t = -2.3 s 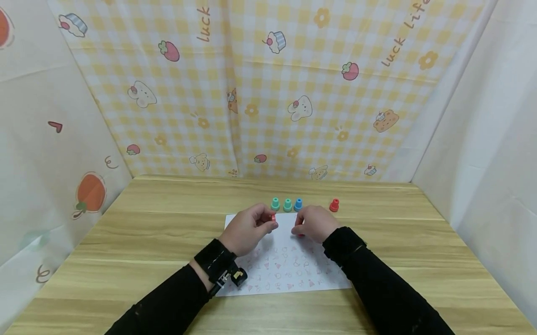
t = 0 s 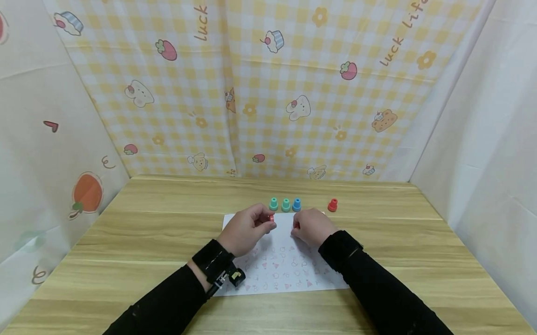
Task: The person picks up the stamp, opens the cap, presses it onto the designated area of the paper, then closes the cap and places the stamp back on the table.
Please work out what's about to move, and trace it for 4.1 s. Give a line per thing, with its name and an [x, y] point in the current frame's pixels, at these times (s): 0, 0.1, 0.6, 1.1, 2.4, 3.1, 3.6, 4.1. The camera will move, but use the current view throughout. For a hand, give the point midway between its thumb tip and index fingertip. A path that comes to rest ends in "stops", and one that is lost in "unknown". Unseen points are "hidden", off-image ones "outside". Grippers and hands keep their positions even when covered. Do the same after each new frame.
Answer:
red stamp: [294, 232] [294, 232] [293, 232] [312, 208] [285, 221] stops
right hand: [290, 235] [290, 235] [290, 235] [298, 215] [282, 224] [280, 227] stops

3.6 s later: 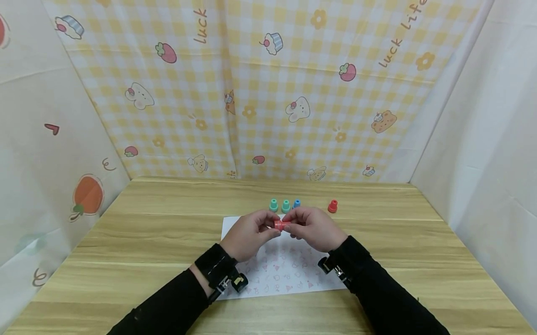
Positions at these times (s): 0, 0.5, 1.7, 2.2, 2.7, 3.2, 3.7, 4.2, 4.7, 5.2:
red stamp: [283, 225] [283, 226] [281, 227] [280, 227] [282, 224] [302, 207] [309, 200] [306, 204] stops
red stamp cap: [277, 225] hidden [276, 227] [276, 227] [278, 224] [298, 209] [307, 203] [306, 207] stops
right hand: [280, 229] [280, 229] [279, 232] [279, 231] [281, 228] [299, 207] [307, 197] [305, 200] stops

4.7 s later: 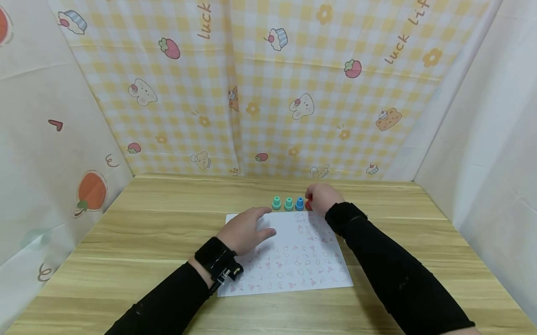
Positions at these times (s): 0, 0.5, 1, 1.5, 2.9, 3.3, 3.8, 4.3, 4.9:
red stamp: [336, 204] [336, 204] [336, 204] [336, 204] [332, 203] [325, 205] [313, 212] [304, 219] [301, 222]
red stamp cap: [336, 209] [336, 209] [336, 209] [336, 209] [330, 206] [323, 208] [311, 215] [302, 221] [298, 224]
right hand: [307, 200] [307, 201] [307, 198] [328, 193] [331, 200] [325, 203] [315, 212] [306, 219] [301, 222]

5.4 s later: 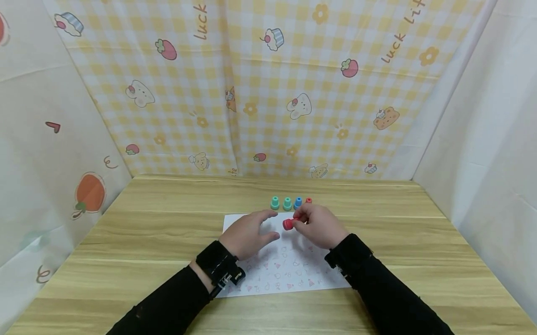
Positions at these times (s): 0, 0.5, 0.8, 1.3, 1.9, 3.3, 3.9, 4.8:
red stamp: [289, 223] [282, 225] [282, 225] [284, 224] [284, 224] [285, 224] [293, 218] [301, 230]
red stamp cap: [286, 225] [277, 226] [277, 226] [277, 224] [277, 224] [276, 224] [272, 219] [270, 218]
right hand: [291, 225] [283, 228] [280, 228] [277, 227] [276, 226] [278, 226] [288, 221] [296, 232]

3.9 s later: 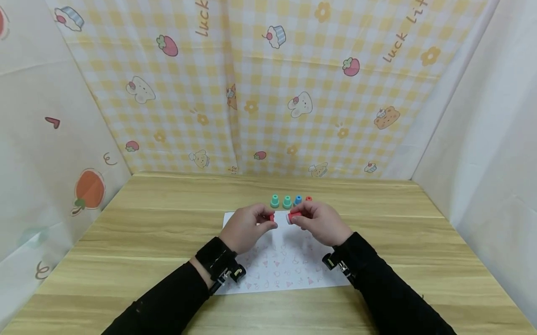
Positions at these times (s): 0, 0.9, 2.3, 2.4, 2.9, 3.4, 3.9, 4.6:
red stamp: [294, 217] [301, 228] [300, 234] stops
right hand: [288, 220] [296, 231] [296, 237] stops

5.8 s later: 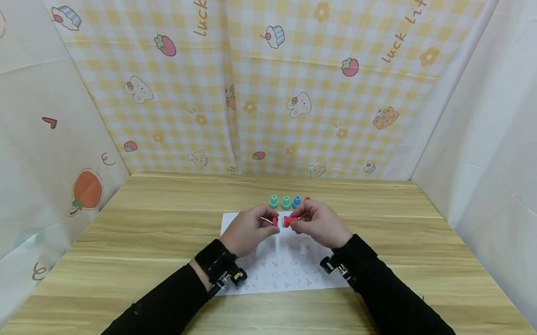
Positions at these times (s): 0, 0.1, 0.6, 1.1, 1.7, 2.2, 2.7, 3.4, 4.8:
red stamp: [289, 221] [288, 221] [286, 223] [285, 223] [285, 224] [284, 226] [285, 227] [310, 204] [318, 204]
red stamp cap: [275, 221] [276, 222] [278, 224] [278, 224] [278, 224] [278, 226] [278, 227] [306, 205] [317, 208]
left hand: [276, 225] [277, 225] [279, 228] [280, 228] [279, 229] [280, 231] [280, 232] [270, 216] [255, 216]
right hand: [288, 225] [287, 226] [285, 227] [285, 227] [285, 228] [284, 231] [284, 231] [312, 203] [315, 201]

